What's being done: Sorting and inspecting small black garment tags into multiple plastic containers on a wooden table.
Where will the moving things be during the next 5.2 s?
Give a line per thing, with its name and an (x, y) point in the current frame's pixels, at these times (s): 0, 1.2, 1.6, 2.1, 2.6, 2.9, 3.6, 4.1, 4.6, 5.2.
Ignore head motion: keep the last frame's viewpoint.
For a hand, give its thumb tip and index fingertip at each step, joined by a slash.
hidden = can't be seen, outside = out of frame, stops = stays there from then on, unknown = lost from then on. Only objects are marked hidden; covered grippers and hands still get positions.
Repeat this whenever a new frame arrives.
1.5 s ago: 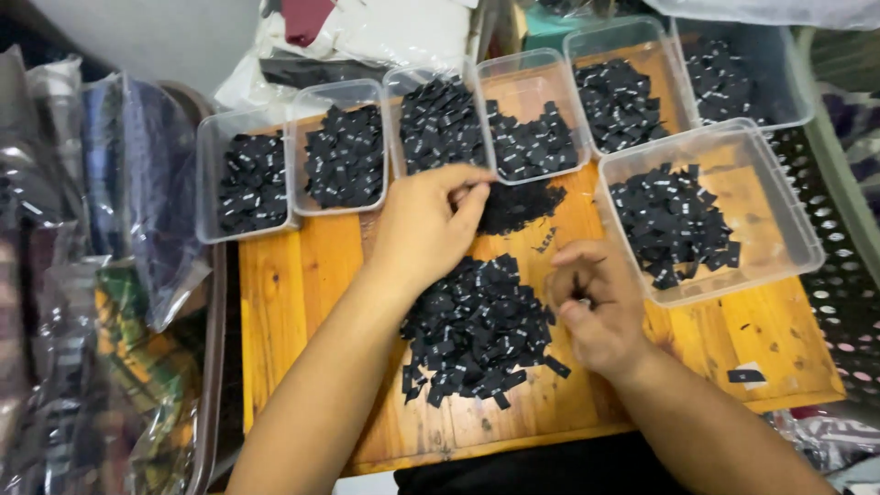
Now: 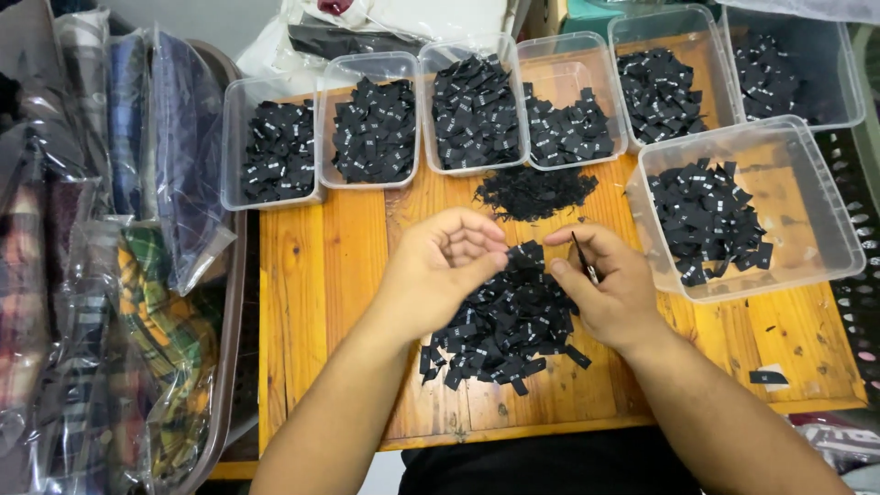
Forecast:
black thread snips: (584, 261) (553, 257) (548, 264) (548, 262) (546, 255) (545, 255) (546, 258) (574, 240) (585, 257) (591, 255)
left hand: (503, 261)/(503, 233) (525, 254)/(530, 244) (529, 260)/(532, 249) (529, 256)/(532, 247) (528, 247)/(533, 240) (527, 247)/(532, 241) (529, 253)/(535, 246) (519, 248)/(520, 233) (528, 252)/(524, 240) (539, 256)/(542, 239)
right hand: (559, 261)/(556, 238) (556, 263)/(540, 274) (551, 261)/(538, 284) (552, 264)/(541, 289) (554, 255)/(548, 284) (553, 254)/(547, 286) (556, 256)/(546, 287) (572, 248)/(551, 242) (549, 262)/(551, 244) (554, 262)/(556, 252)

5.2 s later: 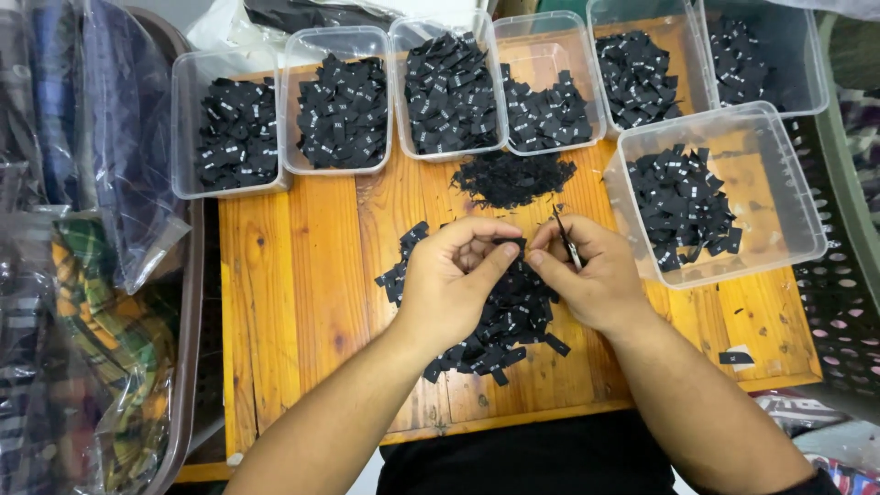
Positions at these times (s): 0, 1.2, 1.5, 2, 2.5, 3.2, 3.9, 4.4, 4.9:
black thread snips: (569, 243) (531, 246) (526, 247) (527, 246) (529, 246) (528, 250) (530, 250) (569, 251) (594, 244)
small black garment tag: (520, 245) (511, 237) (513, 237) (513, 238) (514, 240) (515, 238) (519, 240) (528, 251) (538, 249)
left hand: (517, 246)/(521, 228) (500, 234)/(507, 230) (505, 240)/(508, 237) (511, 243)/(514, 238) (509, 242)/(514, 239) (514, 247)/(521, 248) (516, 248)/(519, 247) (516, 252)/(520, 236) (489, 236)/(499, 221)
right hand: (532, 252)/(534, 241) (542, 248)/(522, 279) (536, 248)/(521, 279) (537, 247)/(522, 279) (540, 249)/(524, 279) (538, 250)/(531, 281) (541, 246)/(533, 281) (537, 253)/(535, 242) (555, 244)/(553, 243)

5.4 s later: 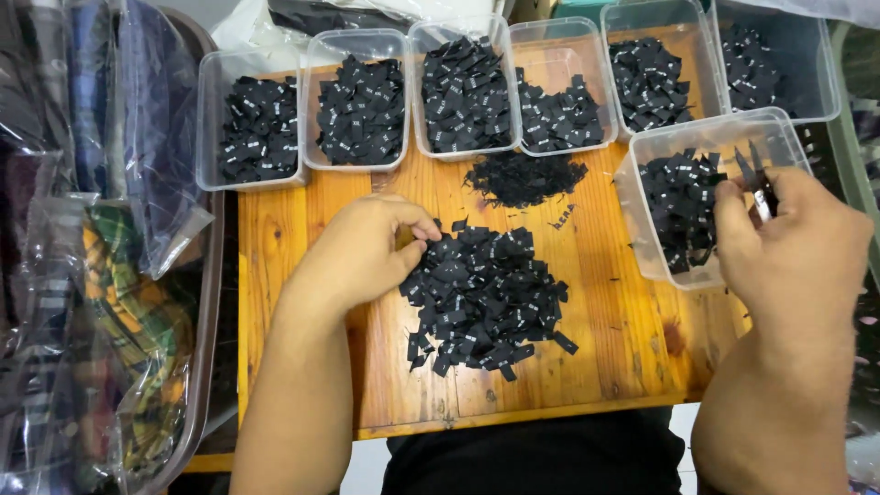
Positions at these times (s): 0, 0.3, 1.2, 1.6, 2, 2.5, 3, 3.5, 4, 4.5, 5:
black thread snips: (759, 186) (747, 189) (539, 241) (550, 236) (555, 237) (529, 233) (530, 238) (533, 242) (532, 242) (534, 228) (538, 209)
small black garment tag: hidden (424, 241) (487, 246) (501, 237) (511, 233) (499, 220) (508, 228) (510, 232) (510, 233) (504, 223) (495, 218)
left hand: (415, 243)/(438, 240) (443, 248)/(433, 243) (473, 261)/(474, 264) (497, 250)/(504, 209) (505, 244)/(508, 222) (493, 223)/(491, 206) (502, 230)/(505, 219) (503, 230)/(507, 223) (502, 231)/(506, 225) (494, 225)/(499, 216) (476, 216)/(497, 204)
right hand: (728, 185)/(740, 190) (732, 194)/(740, 171) (510, 255)/(502, 241) (520, 244)/(517, 237) (525, 236)/(520, 221) (529, 237)/(521, 218) (523, 242)/(520, 224) (521, 245)/(518, 230) (521, 247)/(517, 232) (528, 226)/(523, 215) (545, 211)/(537, 190)

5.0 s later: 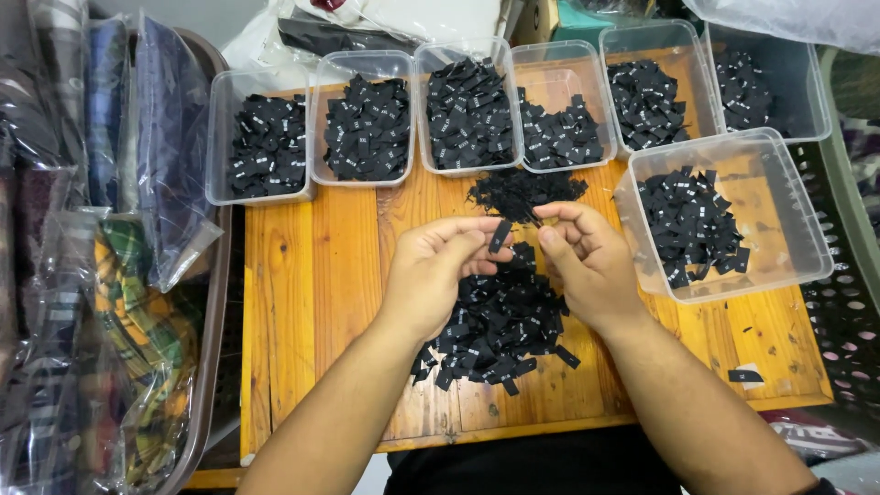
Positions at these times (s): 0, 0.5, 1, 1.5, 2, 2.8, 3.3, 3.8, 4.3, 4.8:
black thread snips: (540, 226) (547, 250) (553, 247) (560, 253) (564, 255) (534, 252) (537, 256) (537, 255) (534, 252) (562, 245)
small black garment tag: (499, 235) (482, 229) (509, 239) (521, 247) (524, 251) (514, 247) (517, 249) (517, 249) (516, 247) (506, 245)
left hand: (480, 233)/(501, 221) (490, 236)/(491, 204) (505, 242)/(496, 234) (519, 251)/(509, 237) (523, 262)/(521, 240) (507, 244)/(509, 239) (510, 248)/(515, 248) (510, 245)/(516, 247) (506, 243)/(513, 238) (490, 243)/(512, 230)
right hand: (548, 228)/(540, 208) (526, 254)/(531, 224) (526, 249)/(526, 228) (529, 257)/(531, 247) (533, 253)/(533, 247) (530, 258)/(526, 238) (530, 260)/(526, 243) (529, 260)/(524, 247) (526, 253)/(521, 244) (533, 242)/(533, 220)

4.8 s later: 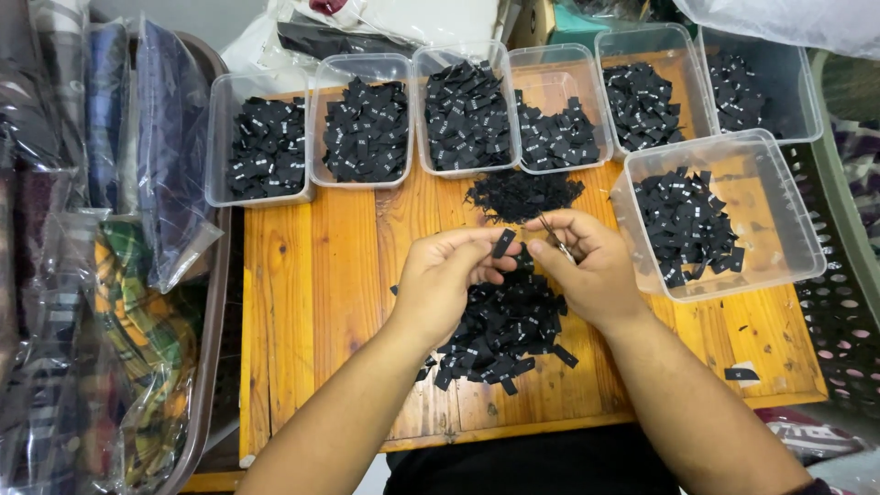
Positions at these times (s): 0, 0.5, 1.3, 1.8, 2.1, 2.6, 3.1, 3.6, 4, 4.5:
black thread snips: (558, 243) (562, 248) (724, 232) (721, 215) (733, 215) (523, 264) (518, 237) (543, 245) (552, 240) (537, 220)
small black garment tag: (503, 243) (517, 245) (679, 213) hidden hidden hidden hidden hidden hidden hidden
small black garment tag: hidden hidden hidden hidden hidden (432, 237) (448, 230) (503, 252) (511, 242) (494, 234)
left hand: (488, 242)/(509, 228) (506, 255)/(518, 226) (417, 238)/(427, 233) (416, 255)/(435, 240) (416, 249)/(438, 248) (419, 247)/(427, 233) (440, 243)/(446, 220) (495, 263)/(493, 234) (504, 253)/(510, 239) (488, 239)/(491, 228)
right hand: (530, 241)/(530, 219) (528, 246)/(528, 234) (680, 212)/(688, 209) (705, 217)/(703, 234) (713, 208)/(707, 199) (514, 268)/(505, 249) (521, 240)/(516, 230) (517, 252)/(517, 243) (519, 245)/(521, 242) (551, 227)/(521, 226)

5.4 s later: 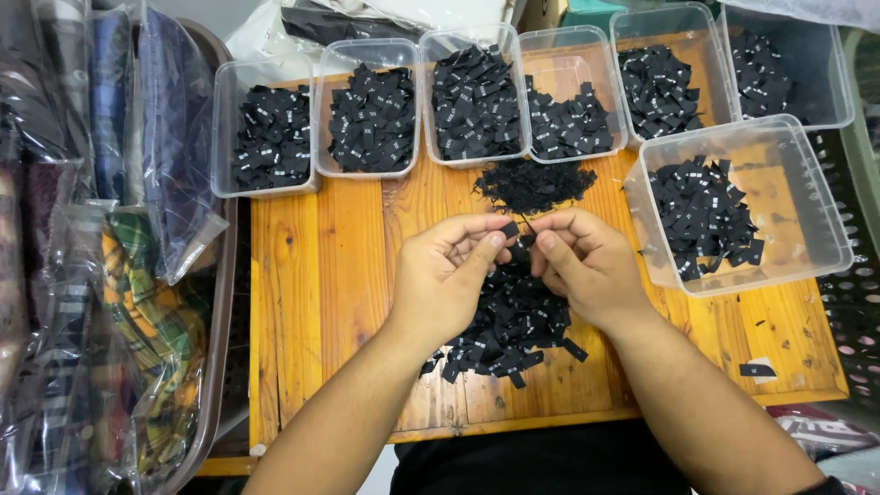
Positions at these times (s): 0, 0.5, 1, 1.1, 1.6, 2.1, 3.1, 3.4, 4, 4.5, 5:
black thread snips: (531, 228) (536, 223) (527, 235) (526, 236) (525, 240) (526, 242) (524, 242) (524, 242) (523, 226) (543, 213) (549, 231)
small black garment tag: (509, 230) (506, 233) (506, 228) (505, 227) (507, 228) (513, 233) (514, 234) (515, 232) (513, 217) (504, 213) (485, 215)
left hand: (498, 235)/(505, 218) (491, 240)/(511, 212) (498, 236)/(497, 206) (499, 236)/(499, 209) (501, 233)/(504, 219) (507, 239)/(506, 219) (506, 236)/(510, 230) (507, 234)/(512, 230) (506, 220)/(513, 222) (496, 220)/(507, 206) (488, 221)/(494, 198)
right hand: (545, 234)/(530, 225) (552, 226)/(537, 216) (541, 236)/(528, 226) (539, 237)/(528, 228) (527, 246)/(522, 233) (530, 244)/(524, 234) (528, 244)/(524, 233) (529, 243)/(524, 233) (530, 228)/(527, 226) (551, 213)/(543, 205) (528, 238)/(534, 217)

